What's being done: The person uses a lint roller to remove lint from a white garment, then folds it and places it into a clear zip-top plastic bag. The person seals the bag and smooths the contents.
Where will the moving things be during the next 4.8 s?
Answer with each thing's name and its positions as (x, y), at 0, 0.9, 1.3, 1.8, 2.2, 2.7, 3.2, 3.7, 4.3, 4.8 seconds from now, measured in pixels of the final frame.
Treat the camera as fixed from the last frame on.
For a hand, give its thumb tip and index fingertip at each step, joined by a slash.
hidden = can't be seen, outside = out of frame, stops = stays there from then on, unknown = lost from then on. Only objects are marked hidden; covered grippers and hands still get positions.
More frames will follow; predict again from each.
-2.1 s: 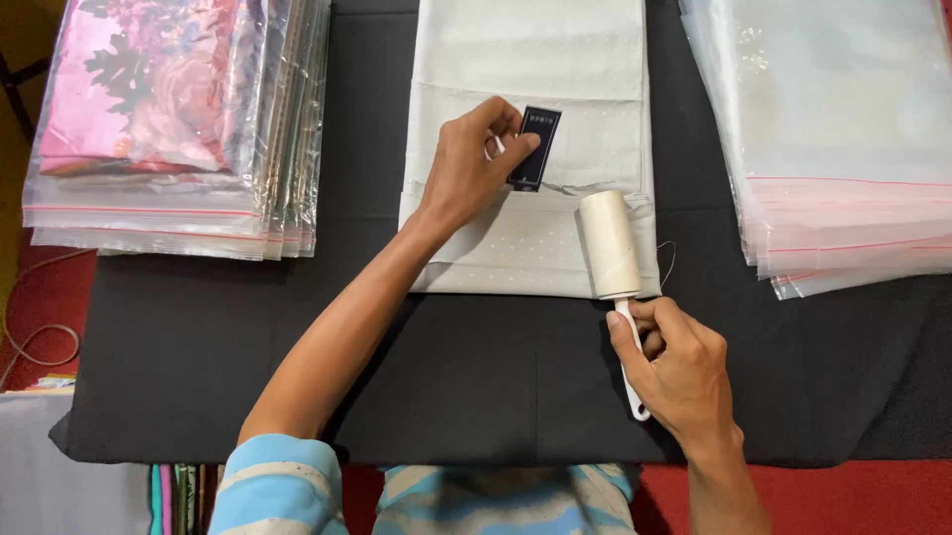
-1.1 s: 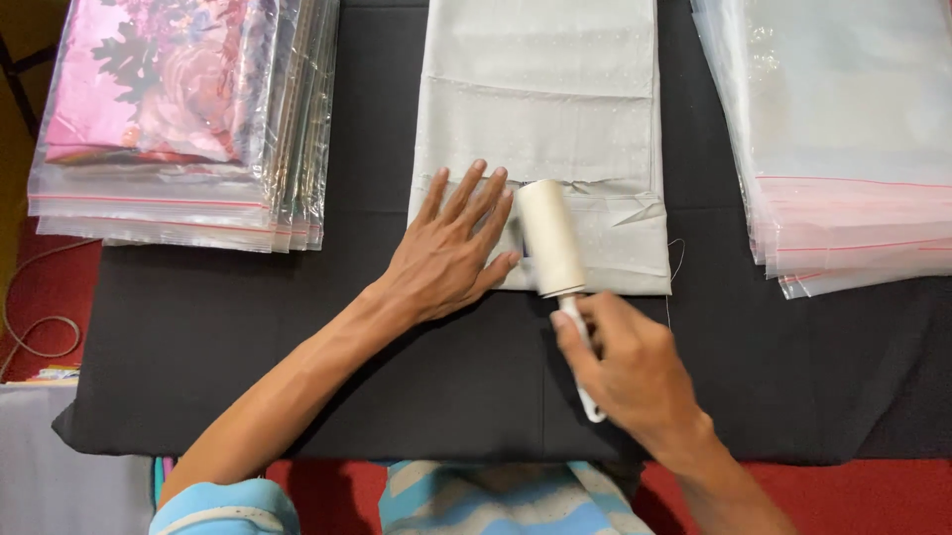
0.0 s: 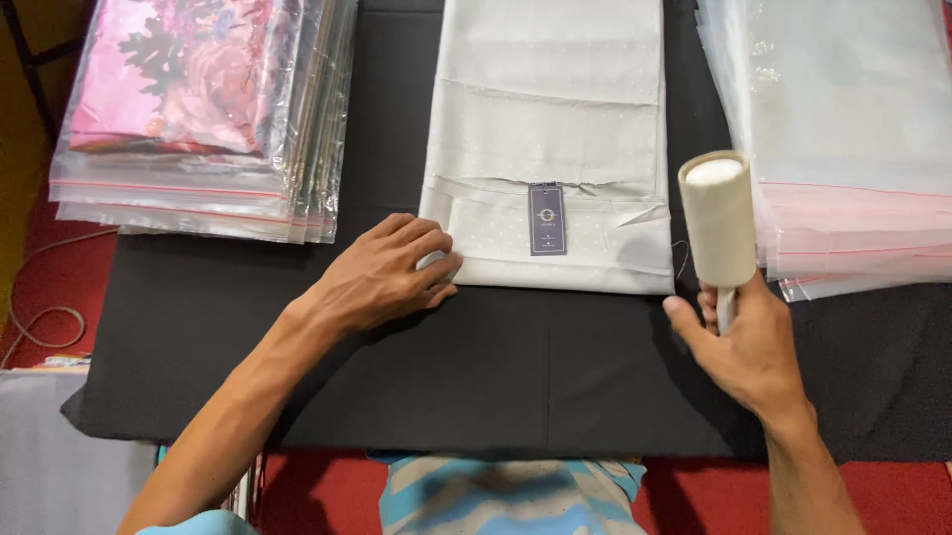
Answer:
white lint roller: (721, 241) (685, 354) (668, 283) (502, 240) (502, 111) (527, 54) (546, 116) (529, 81) (659, 69) (501, 113)
folded white garment: (549, 143) (556, 176) (550, 219) stops
navy blue hang tag: (547, 220) (548, 293) (542, 343) stops
left hand: (456, 277)/(450, 262) (442, 338)/(431, 337) (473, 378)/(476, 355) (517, 406)/(551, 351) (518, 402)/(549, 351) (510, 340)/(529, 281) (461, 195)/(466, 162) (469, 100)/(479, 67) (475, 92)/(475, 54) (460, 86)/(471, 54)
right hand: (675, 304)/(707, 300) (684, 390)/(699, 338) (677, 331)/(709, 316) (545, 248)/(529, 230) (533, 125)/(527, 109) (567, 82)/(560, 61) (589, 140)/(576, 120) (557, 125)/(556, 103) (653, 109)/(672, 104) (507, 157)/(520, 132)

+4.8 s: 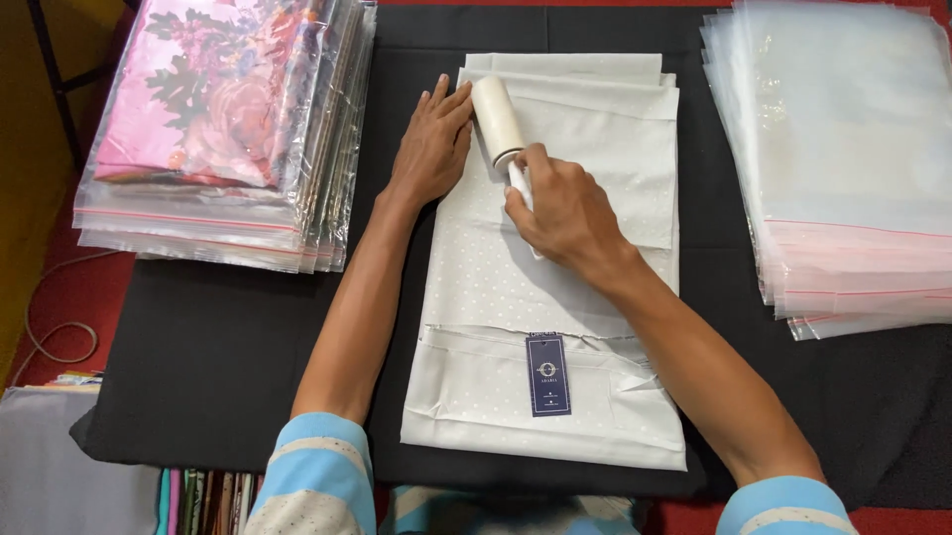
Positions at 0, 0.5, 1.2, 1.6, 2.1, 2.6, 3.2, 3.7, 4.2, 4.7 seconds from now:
white lint roller: (506, 149) (684, 126) (612, 170) (605, 170) (609, 208) (532, 260) (699, 219) (556, 197) (632, 128) (619, 123)
left hand: (466, 120)/(477, 90) (465, 120)/(475, 91) (464, 132)/(472, 98) (465, 137)/(472, 99) (469, 147)/(471, 105) (471, 148)/(472, 104) (466, 137)/(469, 94) (476, 142)/(472, 99) (471, 120)/(475, 84) (481, 134)/(479, 93)
right hand: (511, 191)/(524, 167) (677, 160)/(690, 153) (610, 216)/(619, 205) (598, 223)/(611, 206) (610, 255)/(610, 236) (539, 314)/(541, 294) (690, 267)/(707, 252) (564, 243)/(563, 229) (624, 177)/(638, 166) (618, 162)/(627, 154)

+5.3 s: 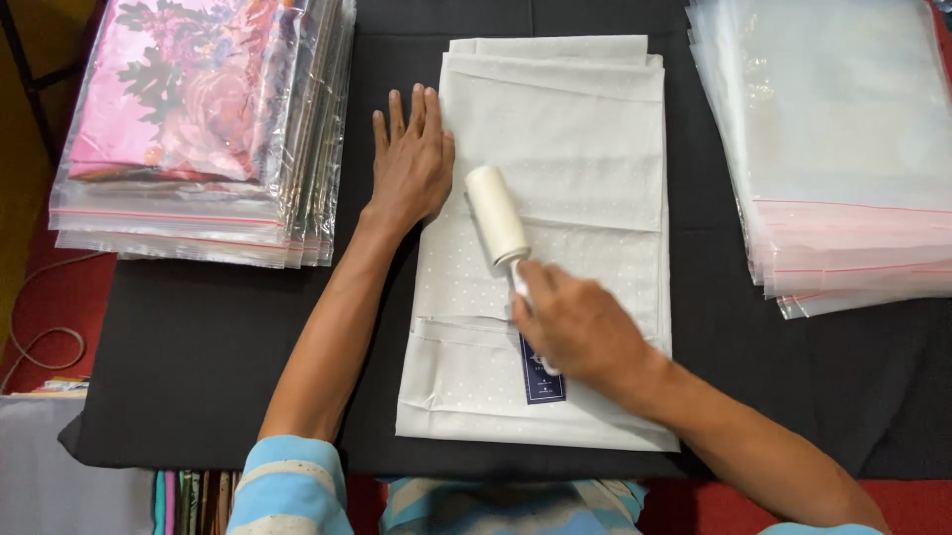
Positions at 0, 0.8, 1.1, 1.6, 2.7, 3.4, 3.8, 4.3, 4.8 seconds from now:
white lint roller: (509, 245) (620, 245) (542, 278) (732, 272) (724, 318) stops
folded white garment: (546, 238) (546, 238) (546, 238) (546, 238) (544, 237) (544, 232) (542, 218) stops
left hand: (446, 134)/(429, 90) (462, 161)/(447, 117) (483, 192)/(456, 141) (472, 216)/(461, 149) (430, 413)/(439, 408) (432, 152)/(448, 149) (429, 113)/(439, 119) (477, 125)/(459, 135) (458, 170)/(455, 122)
right hand: (512, 301)/(517, 274) (618, 303)/(627, 276) (549, 338)/(554, 308) (721, 332)/(740, 310) (650, 420)/(622, 401) (639, 166)/(636, 150) (641, 123)/(641, 108) (616, 120)/(605, 120) (803, 299)/(836, 334)

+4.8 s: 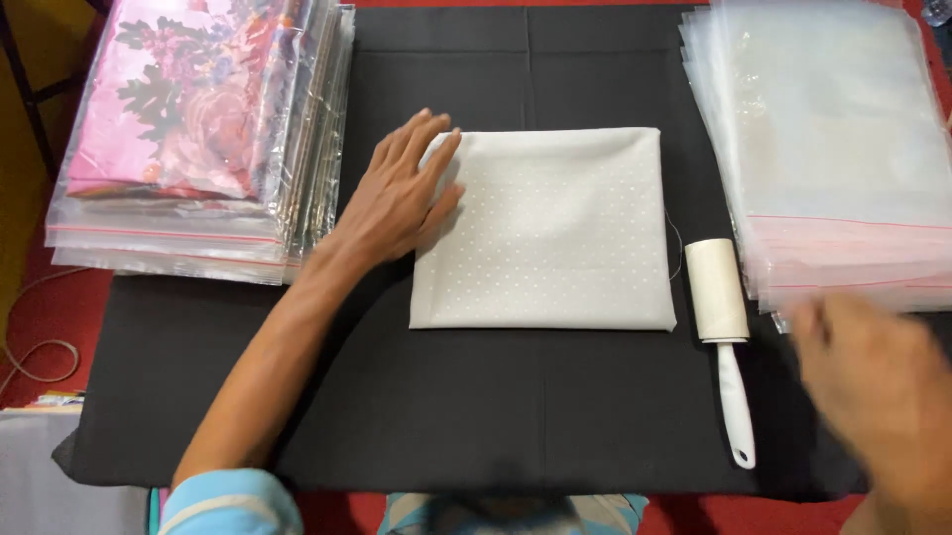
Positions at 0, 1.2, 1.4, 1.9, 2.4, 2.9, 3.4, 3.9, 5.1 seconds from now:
white lint roller: (721, 328) (617, 308) (698, 283) (523, 285) (604, 213) (630, 198) (567, 219) (665, 142) (521, 290)
left hand: (460, 184)/(457, 136) (443, 326)/(436, 192) (447, 310)/(436, 182) (467, 314)/(442, 189) (481, 245)/(448, 157) (466, 218)/(455, 153) (519, 213)/(513, 146) (432, 143)/(443, 116) (414, 228)/(438, 126)
right hand: (802, 311)/(834, 345) (618, 373)/(626, 338) (682, 345)/(706, 317) (529, 348)/(537, 314) (597, 288)/(610, 258) (623, 253)/(636, 236) (572, 275)/(582, 253) (704, 203)/(709, 163) (554, 344)/(548, 318)

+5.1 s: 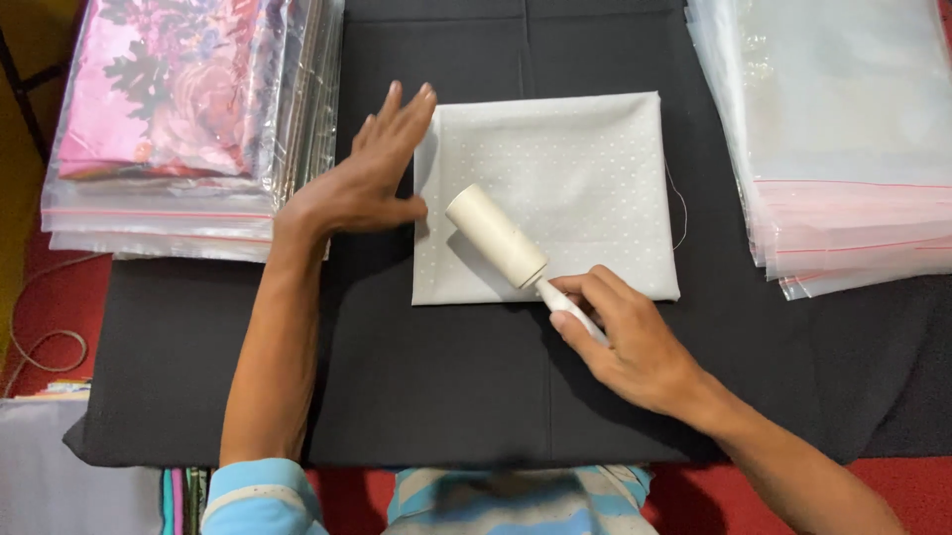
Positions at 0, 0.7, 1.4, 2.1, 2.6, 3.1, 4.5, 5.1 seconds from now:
white lint roller: (522, 263) (656, 209) (636, 290) (519, 180) (791, 119) (923, 105) (732, 246) (732, 246)
folded white garment: (544, 201) (544, 201) (544, 201) (544, 201) (544, 201) (544, 200) (551, 196) (557, 157)
left hand: (412, 204)/(433, 96) (452, 282)/(446, 138) (453, 313)/(466, 157) (467, 178)/(449, 109) (464, 150)/(436, 89) (459, 143)/(420, 105) (493, 270)/(468, 274) (456, 168)/(466, 136)
right hand: (556, 316)/(550, 290) (659, 256)/(672, 249) (636, 346)/(652, 335) (527, 231)/(540, 218) (784, 167)/(787, 166) (910, 158)/(906, 159) (479, 297)/(487, 246) (612, 200)/(601, 181)

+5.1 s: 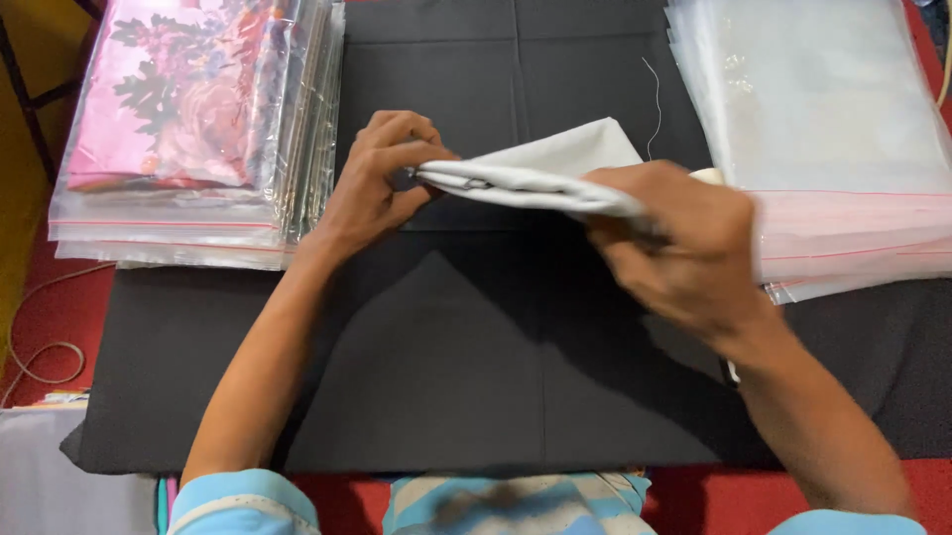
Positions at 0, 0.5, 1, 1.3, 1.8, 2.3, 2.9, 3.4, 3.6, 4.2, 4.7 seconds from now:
white lint roller: (710, 178) (710, 178) (710, 178) (708, 250) (539, 255) (507, 139) (512, 161) (654, 130) (569, 171) (651, 192) (543, 272)
folded white garment: (543, 171) (625, 215) (542, 228) stops
left hand: (450, 182)/(459, 152) (482, 118)/(456, 54) (477, 212)/(476, 170) (476, 278)/(480, 207) (494, 357)/(487, 336) (480, 350)/(479, 342) (493, 183)/(488, 140) (484, 187)/(488, 141) (483, 209)/(488, 146) (486, 256)/(488, 166) (481, 314)/(484, 187)
right hand: (594, 210)/(582, 192) (844, 190)/(834, 159) (732, 247)/(750, 244) (708, 312)/(737, 310) (601, 273)/(582, 247) (558, 152)/(547, 137) (545, 208)/(554, 189) (659, 171)/(673, 165) (584, 221)/(601, 205) (669, 229)/(682, 223) (582, 313)/(594, 297)

